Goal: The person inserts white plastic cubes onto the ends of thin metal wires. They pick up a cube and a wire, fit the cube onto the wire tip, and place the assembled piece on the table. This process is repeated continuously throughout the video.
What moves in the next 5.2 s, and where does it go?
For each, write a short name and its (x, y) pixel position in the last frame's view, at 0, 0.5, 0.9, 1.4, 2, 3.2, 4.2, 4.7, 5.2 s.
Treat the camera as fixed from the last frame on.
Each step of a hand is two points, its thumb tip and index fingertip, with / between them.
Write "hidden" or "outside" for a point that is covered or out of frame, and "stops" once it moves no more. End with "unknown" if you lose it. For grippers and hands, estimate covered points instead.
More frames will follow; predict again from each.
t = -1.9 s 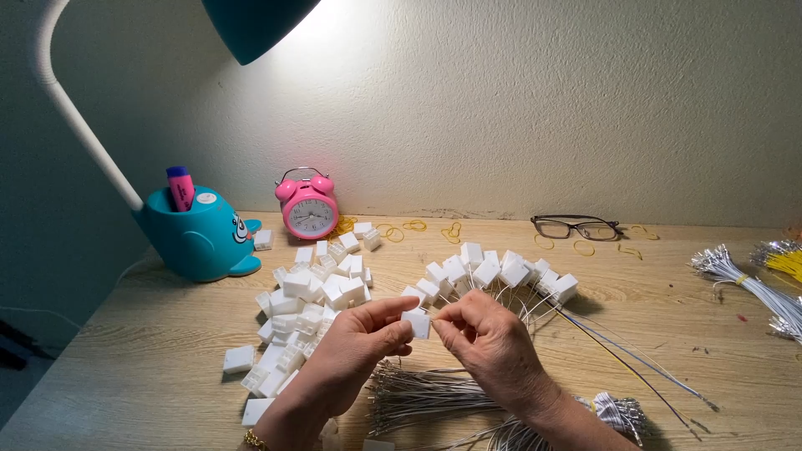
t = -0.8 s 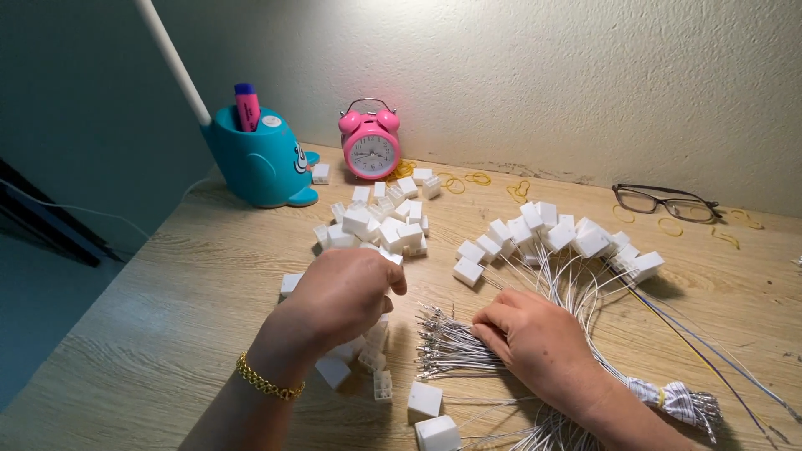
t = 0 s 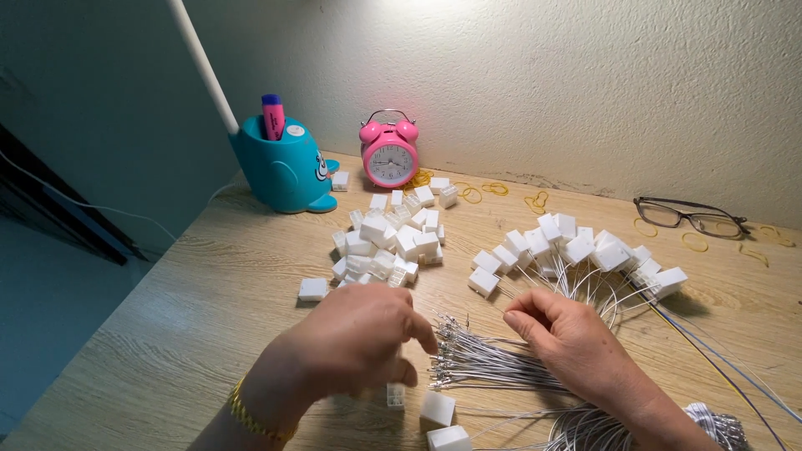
white plastic cube: hidden (411, 360) (461, 263) (465, 264) (465, 265) (480, 279) (488, 291) (492, 286) (474, 286)
thin white wire: (501, 312) (504, 292) (502, 287) (509, 289) (505, 291) (511, 292) (516, 292) (516, 284) (503, 301)
left hand: (414, 387)/(437, 353) (405, 387)/(433, 360) (471, 286)/(473, 245) (460, 260)/(474, 262) (462, 263)/(475, 241) (477, 271)/(485, 260) (487, 287)/(495, 278) (493, 285)/(498, 269) (419, 318)/(439, 290)
right hand: (510, 317)/(508, 328) (516, 305)/(505, 298) (512, 296)/(505, 294) (515, 297)/(510, 296) (514, 299)/(511, 300) (519, 296)/(520, 314) (526, 303)/(526, 316) (518, 292)/(516, 300) (509, 316)/(507, 308)

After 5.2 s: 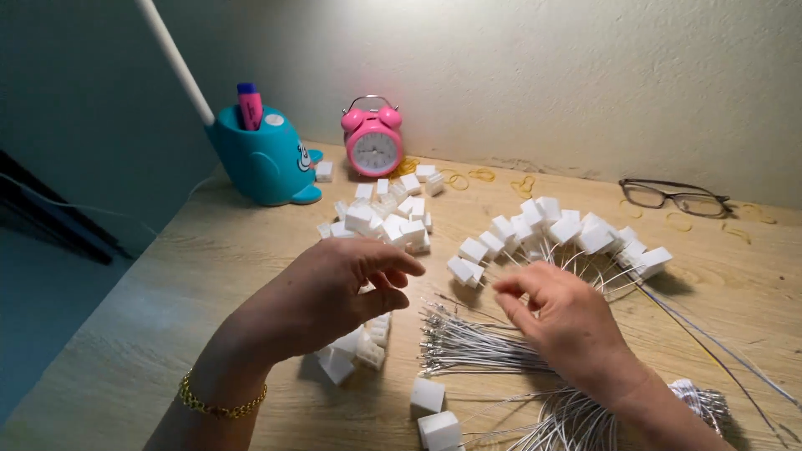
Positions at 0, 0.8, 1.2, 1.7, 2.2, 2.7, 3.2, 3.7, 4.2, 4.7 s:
white plastic cube: hidden hidden hidden (385, 305) (434, 280) (448, 247) (442, 246) (447, 261) (455, 271) (458, 274)
thin white wire: hidden (458, 310) (477, 271) (469, 282) (482, 273) (495, 254) (490, 261) (490, 265) (490, 273) (489, 277)
left hand: (406, 305)/(426, 277) (413, 299)/(420, 283) (380, 289)/(397, 285) (412, 317)/(370, 305) (445, 286)/(429, 302) (447, 257)/(442, 229) (437, 258)/(437, 231) (441, 263)/(445, 250) (452, 268)/(457, 254) (451, 271)/(461, 253)
right hand: (497, 300)/(495, 292) (461, 312)/(476, 317) (485, 274)/(493, 284) (475, 288)/(476, 295) (491, 277)/(487, 285) (504, 261)/(500, 273) (500, 265)/(498, 278) (499, 269)/(507, 286) (501, 276)/(508, 292) (503, 279)/(505, 293)

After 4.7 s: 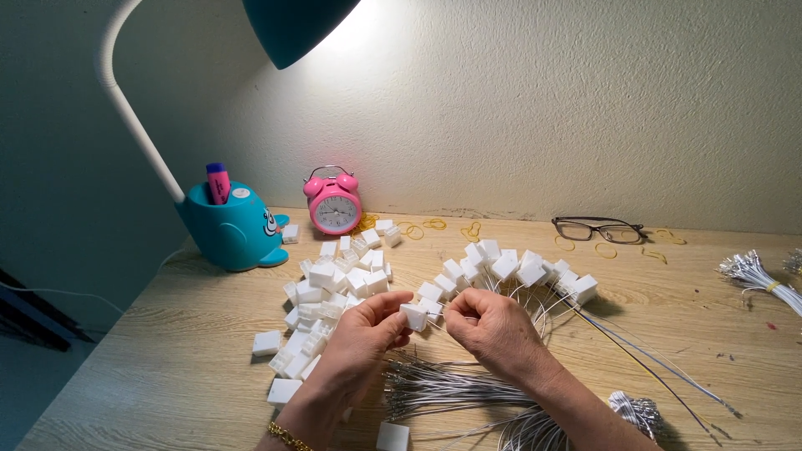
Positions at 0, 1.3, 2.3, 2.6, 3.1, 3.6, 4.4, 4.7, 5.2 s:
white plastic cube: (414, 317) (466, 272) hidden hidden hidden hidden hidden hidden hidden
white plastic cube: hidden hidden (338, 393) (376, 331) (392, 289) (393, 297) (408, 301) stops
thin white wire: (439, 316) (467, 300) hidden hidden hidden hidden hidden hidden hidden
thin white wire: hidden hidden (419, 354) (434, 324) (440, 304) stops
left hand: (406, 314)/(415, 297) (344, 306)/(353, 276) (349, 421)/(353, 403) (365, 335)/(374, 316) (395, 304)/(389, 275) (391, 292)/(397, 277) (398, 301)/(401, 287) (402, 303)/(404, 289) (404, 304)/(405, 289)
right hand: (451, 317)/(454, 329) (474, 302)/(479, 290) (426, 356)/(434, 362) (443, 326)/(439, 332) (447, 307)/(449, 315) (446, 309)/(446, 318) (447, 312)/(457, 329) stops

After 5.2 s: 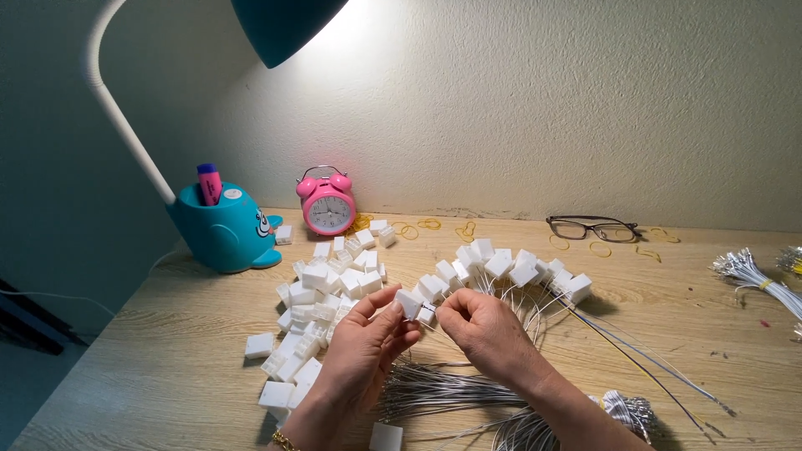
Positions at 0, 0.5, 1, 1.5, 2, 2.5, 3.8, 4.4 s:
white plastic cube: (409, 303) (407, 305) (418, 312) (421, 305) (457, 273) (457, 273) hidden hidden
white plastic cube: (386, 437) (386, 437) (386, 437) (386, 437) (386, 437) (384, 440) (399, 450) outside
thin white wire: (431, 309) (431, 308) (434, 311) (437, 307) (466, 299) hidden hidden hidden
left hand: (399, 305)/(400, 290) (397, 305)/(399, 295) (408, 311)/(409, 301) (409, 307)/(414, 291) (366, 393)/(378, 363) outside/(382, 441) outside/(399, 443) (409, 419)/(404, 408)
right hand: (444, 314)/(452, 331) (442, 314)/(451, 330) (442, 315)/(450, 332) (439, 307)/(443, 323) (467, 307)/(479, 296) (429, 358)/(435, 355) (434, 362)/(444, 365) (428, 370)/(437, 374)

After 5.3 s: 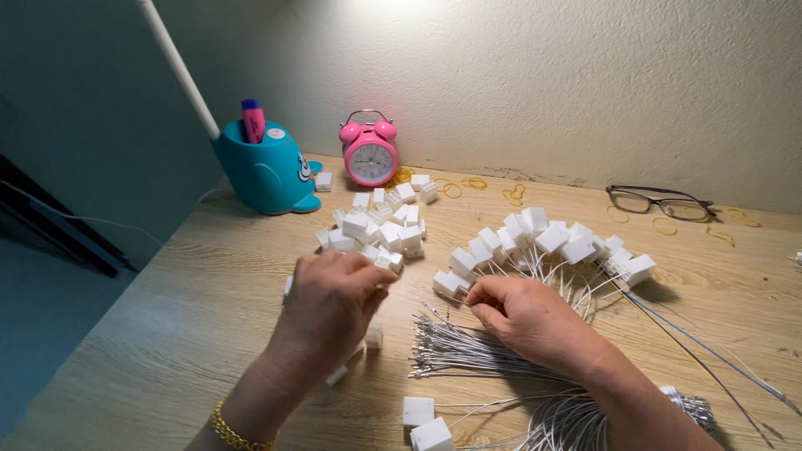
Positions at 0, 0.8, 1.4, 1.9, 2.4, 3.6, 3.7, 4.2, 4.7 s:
white plastic cube: hidden (406, 286) (431, 254) (434, 261) (433, 269) (446, 278) (445, 277) (452, 282) (455, 277)
thin white wire: (464, 302) (469, 292) (476, 270) (474, 272) (467, 277) stops
left hand: (386, 295)/(393, 283) (414, 301)/(417, 274) (416, 254)/(427, 236) (426, 262)/(430, 246) (426, 267)/(434, 258) (438, 272)/(446, 258) (440, 270)/(446, 256) (447, 274)/(455, 261) (446, 270)/(450, 251)
right hand: (477, 310)/(473, 315) (476, 296)/(477, 306) (482, 273)/(484, 293) (478, 280)/(483, 295) (474, 281)/(481, 292) (481, 282)/(482, 294) (480, 284)/(482, 293) (477, 282)/(480, 293) (476, 282)/(477, 289)

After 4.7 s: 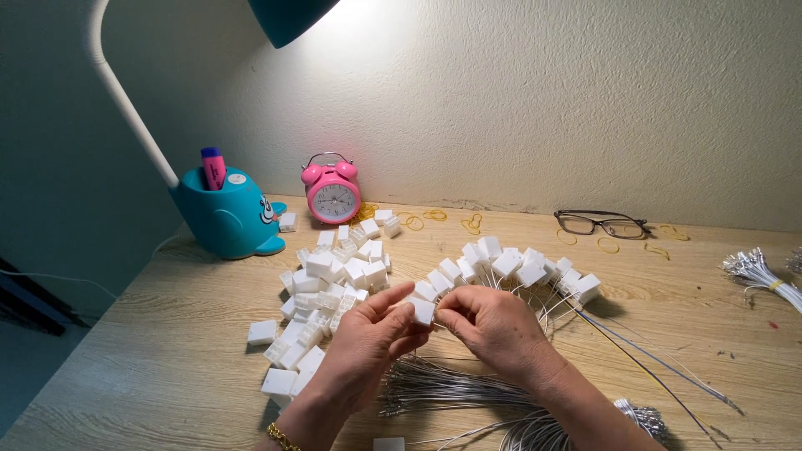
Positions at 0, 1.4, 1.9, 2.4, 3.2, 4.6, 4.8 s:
white plastic cube: hidden (318, 375) (401, 373) (397, 387) (396, 381) (398, 312) (390, 310)
thin white wire: hidden (423, 359) (432, 357) (430, 351) (423, 352) (435, 329) (436, 327)
left hand: (410, 306)/(414, 285) (328, 412)/(318, 388) (410, 401)/(404, 371) (410, 419)/(393, 399) (411, 410)/(406, 385) (405, 329)/(401, 295) (404, 326)/(393, 295)
right hand: (440, 314)/(442, 321) (430, 359)/(442, 365) (437, 357)/(445, 364) (461, 357)/(450, 367) (437, 354)/(440, 356) (446, 335)/(445, 341) (444, 335)/(444, 336)

